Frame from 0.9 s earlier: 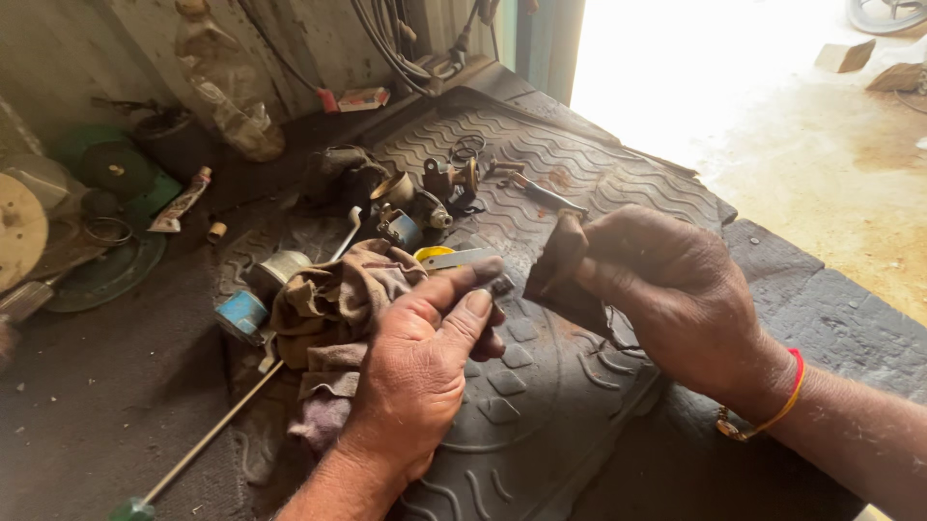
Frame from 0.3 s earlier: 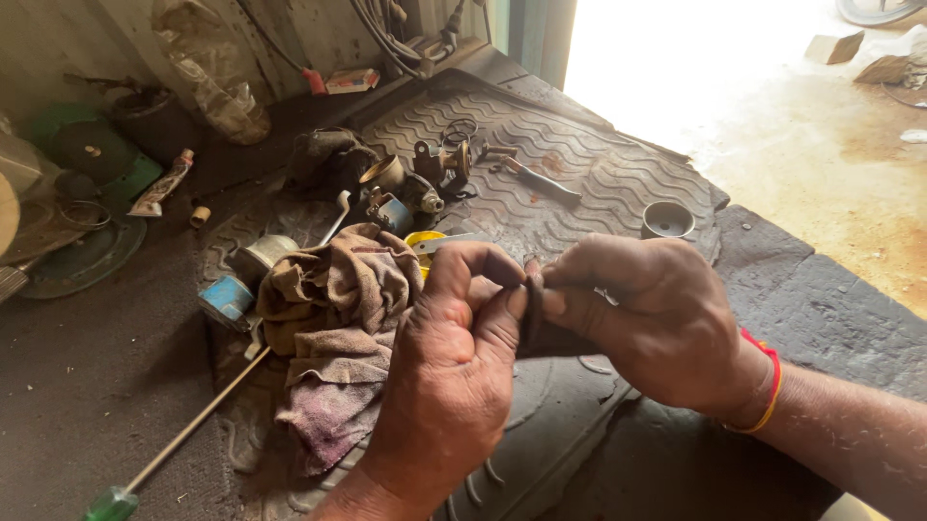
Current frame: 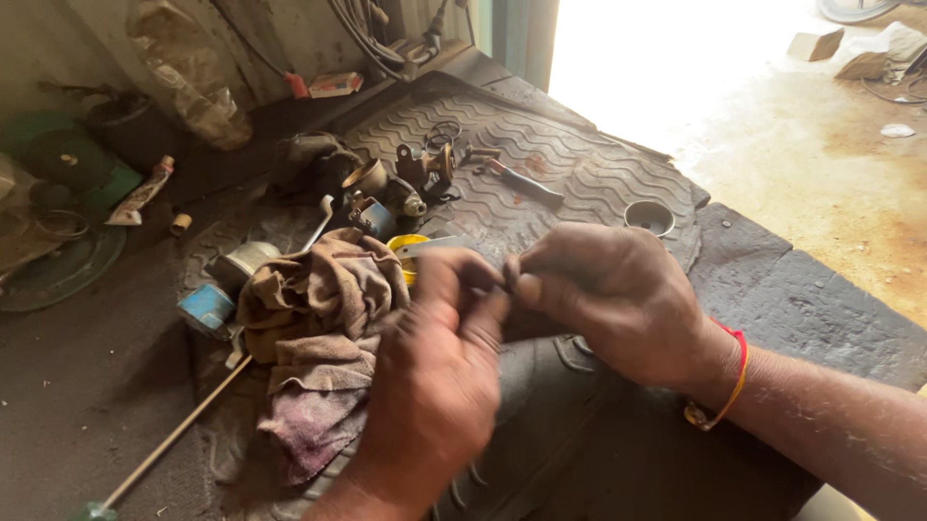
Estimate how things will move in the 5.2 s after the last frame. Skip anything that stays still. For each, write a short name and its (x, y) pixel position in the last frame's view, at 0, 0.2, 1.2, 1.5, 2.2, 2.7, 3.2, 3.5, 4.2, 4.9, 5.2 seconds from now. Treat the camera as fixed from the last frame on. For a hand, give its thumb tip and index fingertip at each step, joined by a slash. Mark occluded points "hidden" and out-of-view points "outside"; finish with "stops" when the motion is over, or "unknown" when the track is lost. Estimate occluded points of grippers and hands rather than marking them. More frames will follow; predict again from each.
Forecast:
folded dark brown sandpaper: (521, 311) (505, 307) (530, 324) (498, 302) (522, 292) (522, 278) (513, 289) (516, 290) (540, 309) (522, 276) (574, 232)
small dark metal shaft: (485, 275) (487, 274) hidden hidden (495, 269) (496, 279) (496, 288) hidden hidden (551, 316) (476, 277)
left hand: (497, 296)/(489, 283) (490, 284)/(478, 273) (493, 284)/(489, 279) (482, 272)/(478, 267) (496, 276)/(487, 261) (501, 303)/(504, 327) (496, 294)/(510, 328) (508, 298)/(509, 331) (518, 300)/(510, 315) (520, 333)/(530, 314) (471, 290)/(468, 273)
right hand: (524, 292)/(515, 293) (516, 314)/(515, 300) (520, 289)/(529, 300) (518, 322)/(521, 300) (526, 275)/(530, 280) (536, 294)/(549, 276) (527, 311)/(526, 289) (527, 310)/(531, 290) (531, 277)/(546, 299) (533, 265)/(536, 288) (602, 207)/(562, 210)

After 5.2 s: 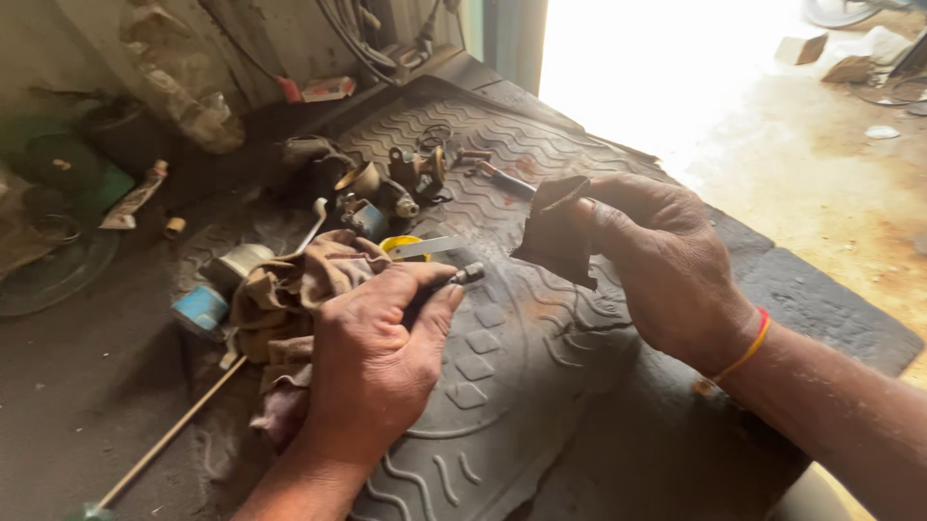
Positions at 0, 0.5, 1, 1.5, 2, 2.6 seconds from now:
folded dark brown sandpaper: (556, 232) (484, 270) (520, 272) (502, 295) (560, 225) (513, 290)
small dark metal shaft: (461, 276) (456, 303) (520, 306) (460, 305) (458, 273) (474, 309)
left hand: (456, 289)/(453, 272) (469, 303)/(463, 286) (507, 314)/(499, 303) (488, 300)/(477, 296) (463, 283)/(454, 267) (494, 303)/(486, 290)
right hand: (582, 206)/(544, 210) (512, 292)/(498, 293) (522, 238)/(514, 275) (502, 278)/(514, 283) (591, 186)/(553, 202) (508, 259)/(509, 285)

